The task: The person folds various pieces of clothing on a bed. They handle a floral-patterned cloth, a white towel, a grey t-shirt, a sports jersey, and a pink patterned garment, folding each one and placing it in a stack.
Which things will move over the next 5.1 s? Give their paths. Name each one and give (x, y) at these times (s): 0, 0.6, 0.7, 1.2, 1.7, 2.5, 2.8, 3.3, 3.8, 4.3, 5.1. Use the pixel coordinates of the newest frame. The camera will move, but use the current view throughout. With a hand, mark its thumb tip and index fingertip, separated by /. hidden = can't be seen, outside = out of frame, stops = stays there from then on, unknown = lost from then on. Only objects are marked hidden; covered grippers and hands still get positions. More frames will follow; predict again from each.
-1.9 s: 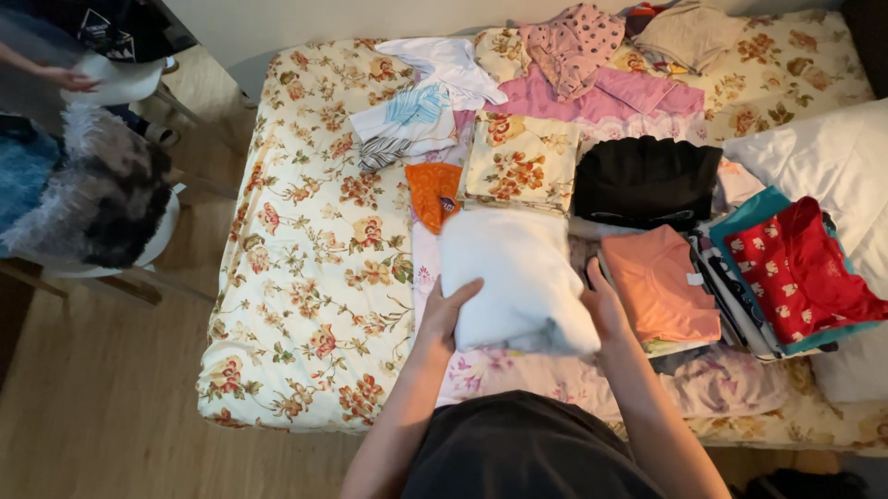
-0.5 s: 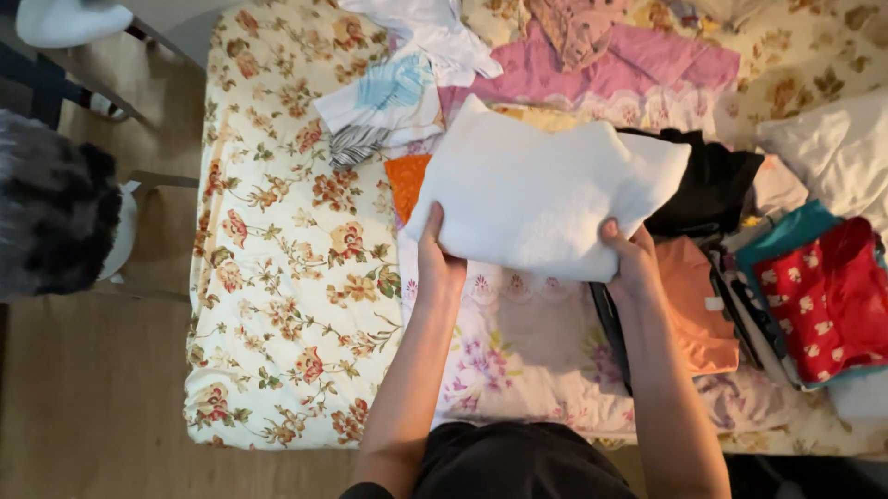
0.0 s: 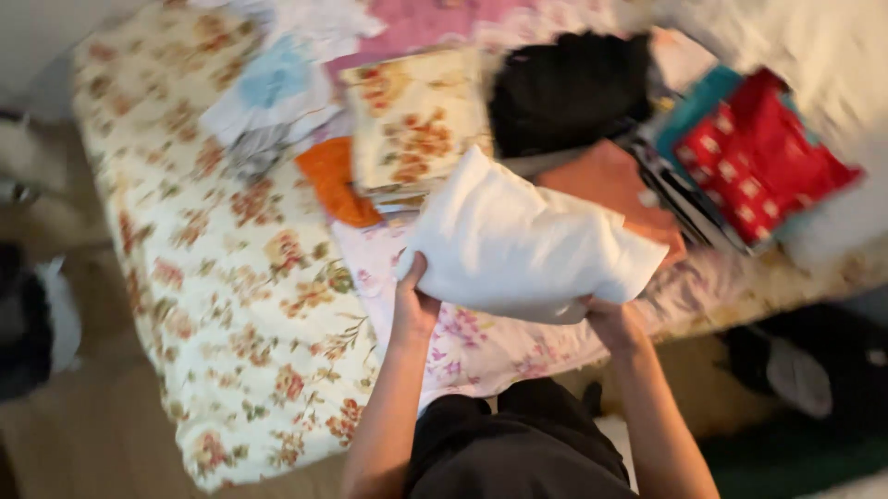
folded white towel: (524, 247) (629, 247) (636, 224) (627, 214) (626, 201) (620, 216) (613, 211) (621, 211) (618, 206) (607, 209) (607, 209)
left hand: (420, 252)/(415, 246) (552, 183)/(549, 181) (561, 167)/(554, 170) (603, 152)/(578, 137) (636, 193)/(654, 163) (570, 176)/(556, 163) (530, 201)/(509, 197) (626, 207)/(631, 172) (615, 188)/(606, 151) (571, 236)/(561, 204) (568, 238)/(555, 207)
right hand: (582, 293)/(586, 290) (672, 321)/(671, 309) (680, 298)/(673, 286) (687, 236)/(702, 244) (625, 215)/(641, 187) (628, 223)/(646, 196) (632, 223)/(649, 197) (601, 243)/(634, 217) (597, 248)/(639, 223) (610, 246)/(654, 224) (634, 285)/(652, 255)

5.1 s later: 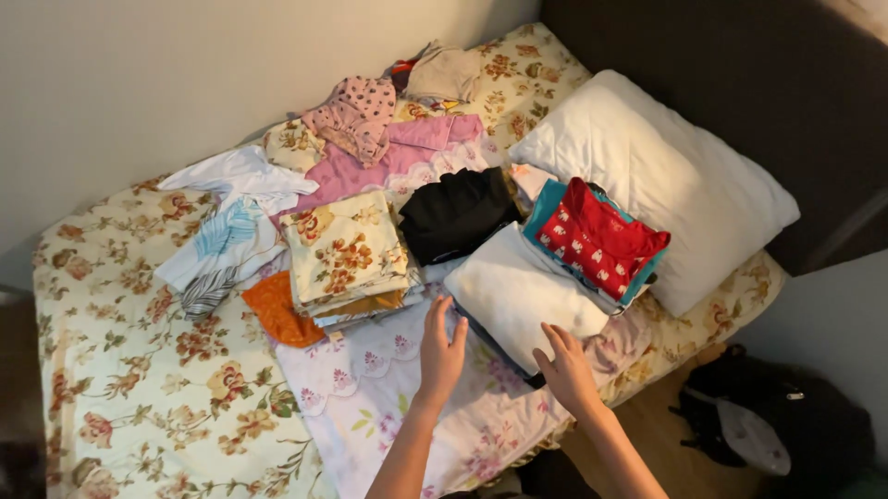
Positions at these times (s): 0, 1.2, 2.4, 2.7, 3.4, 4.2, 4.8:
grey-beige t-shirt: (444, 75) (444, 75) (444, 75) (411, 76) (414, 116) (457, 243) (461, 293)
dark red sports jersey: (402, 72) (402, 72) (402, 72) (402, 72) (361, 98) (392, 193) (382, 307)
left hand: (465, 323)/(451, 300) (412, 167)/(397, 169) (410, 121)/(406, 124) (408, 119)/(402, 120) (408, 128)/(405, 129) (441, 249)/(417, 243) (438, 313)/(406, 317)
right hand: (536, 354)/(544, 326) (453, 184)/(453, 180) (425, 104)/(446, 102) (420, 100)/(424, 100) (436, 135)/(429, 139) (504, 195)/(501, 199) (486, 243)/(485, 241)

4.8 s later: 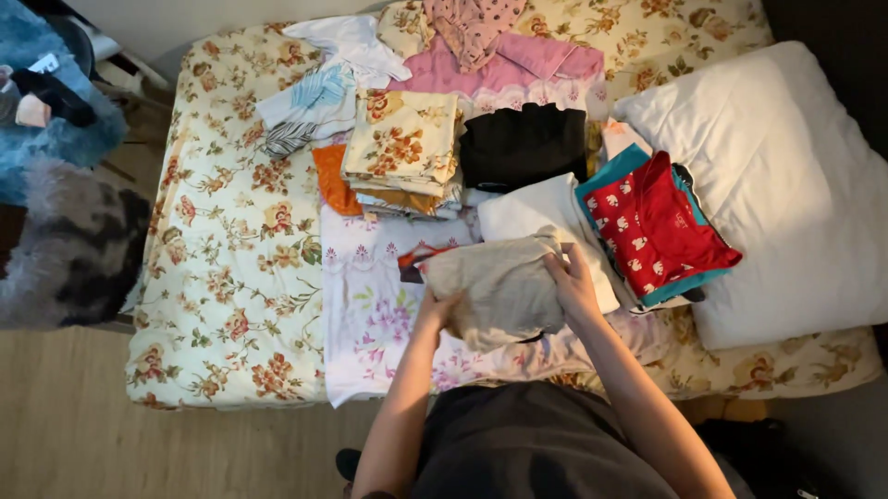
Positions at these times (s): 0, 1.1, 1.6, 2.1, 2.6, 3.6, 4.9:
grey-beige t-shirt: (499, 288) (522, 261) (528, 286) (564, 236) (562, 256) (533, 257) (410, 256)
dark red sports jersey: (419, 263) (412, 362) stops
left hand: (470, 295)/(442, 281) (468, 229)/(452, 200) (541, 223)/(516, 212) (553, 188)/(552, 182) (574, 244)/(561, 214) (533, 276)/(510, 247) (403, 251)/(406, 235)
right hand: (549, 253)/(550, 250) (566, 292)/(565, 256) (570, 300)/(569, 293) (572, 285)/(598, 282) (597, 293)/(628, 309) (545, 279)/(554, 253) (421, 252)/(456, 191)

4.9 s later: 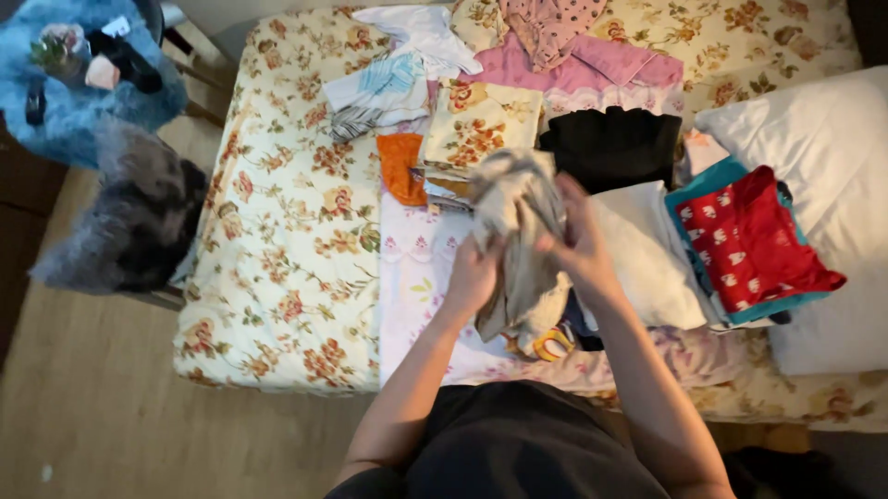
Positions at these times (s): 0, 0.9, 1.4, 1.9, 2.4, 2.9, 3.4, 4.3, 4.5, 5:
grey-beige t-shirt: (519, 243) (530, 270) (515, 258) (526, 260) (532, 252) (495, 260) (511, 263) (508, 251) (519, 263) (526, 263)
left hand: (507, 237)/(506, 223) (513, 250)/(523, 256) (502, 232)/(509, 248) (453, 231)/(464, 226) (477, 239)/(468, 240) (485, 216)/(487, 217) (472, 212)/(475, 217) (462, 219)/(457, 224) (469, 237)/(462, 234) (474, 244)/(480, 228)
right hand: (533, 239)/(563, 180) (549, 264)/(545, 191) (528, 276)/(517, 236) (570, 245)/(575, 203) (600, 198)/(607, 189) (507, 274)/(509, 272) (543, 268)/(546, 271) (556, 235)/(538, 231) (567, 232)/(541, 247) (581, 228)/(560, 243)

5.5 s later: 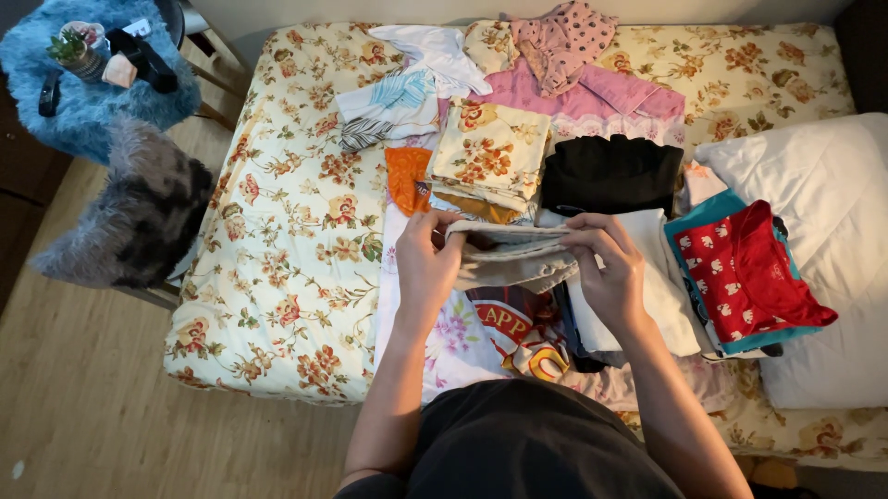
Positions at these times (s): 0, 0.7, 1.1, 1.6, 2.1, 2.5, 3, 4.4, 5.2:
grey-beige t-shirt: (513, 256) (514, 263) (529, 259) (546, 282) (542, 275) (536, 283) (539, 283) (548, 273) (536, 265)
left hand: (461, 234)/(463, 226) (459, 236)/(470, 229) (464, 238)/(480, 235) (534, 266)/(531, 233) (539, 266)/(538, 259) (543, 270)/(542, 251) (546, 261)/(537, 246) (493, 243)/(495, 212) (496, 262)/(492, 255)
right hand: (568, 237)/(561, 242) (570, 253)/(562, 248) (580, 246)/(582, 211) (563, 254)/(566, 238) (554, 288)/(560, 245) (583, 259)/(571, 241) (537, 282)/(550, 243) (615, 234)/(601, 231) (592, 227)/(567, 241)

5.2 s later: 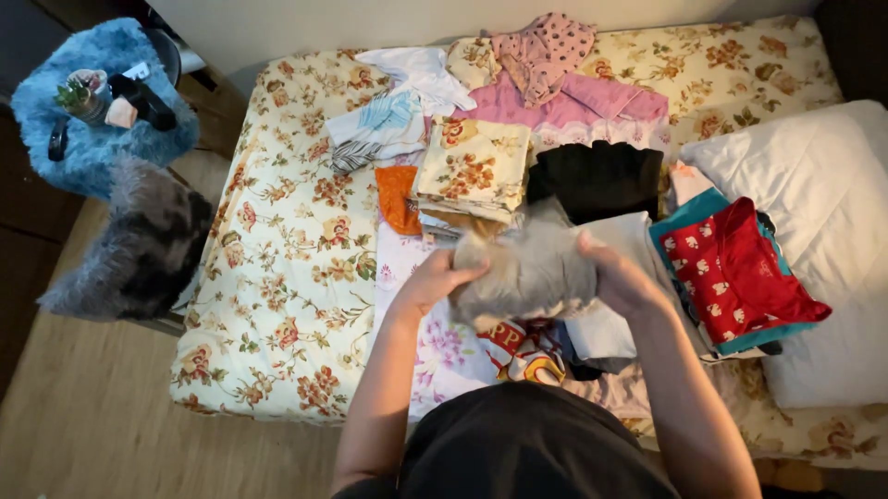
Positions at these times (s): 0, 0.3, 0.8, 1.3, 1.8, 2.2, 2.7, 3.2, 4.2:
grey-beige t-shirt: (527, 270) (522, 265) (526, 249) (525, 270) (521, 265) (505, 264) (502, 258) (514, 268) (627, 286)
left hand: (487, 270)/(483, 263) (468, 243)/(467, 240) (469, 238)/(474, 246) (452, 225)/(464, 227) (453, 237)/(458, 231) (450, 248)/(446, 242) (449, 250)/(431, 212) (451, 258)/(446, 227) (621, 210)/(606, 205)
right hand: (581, 231)/(557, 246) (584, 240)/(577, 238) (587, 237)/(584, 235) (589, 243)/(583, 225) (604, 231)/(611, 216) (582, 241)/(593, 195) (562, 263)/(564, 221) (572, 268)/(578, 241) (664, 310)/(668, 311)

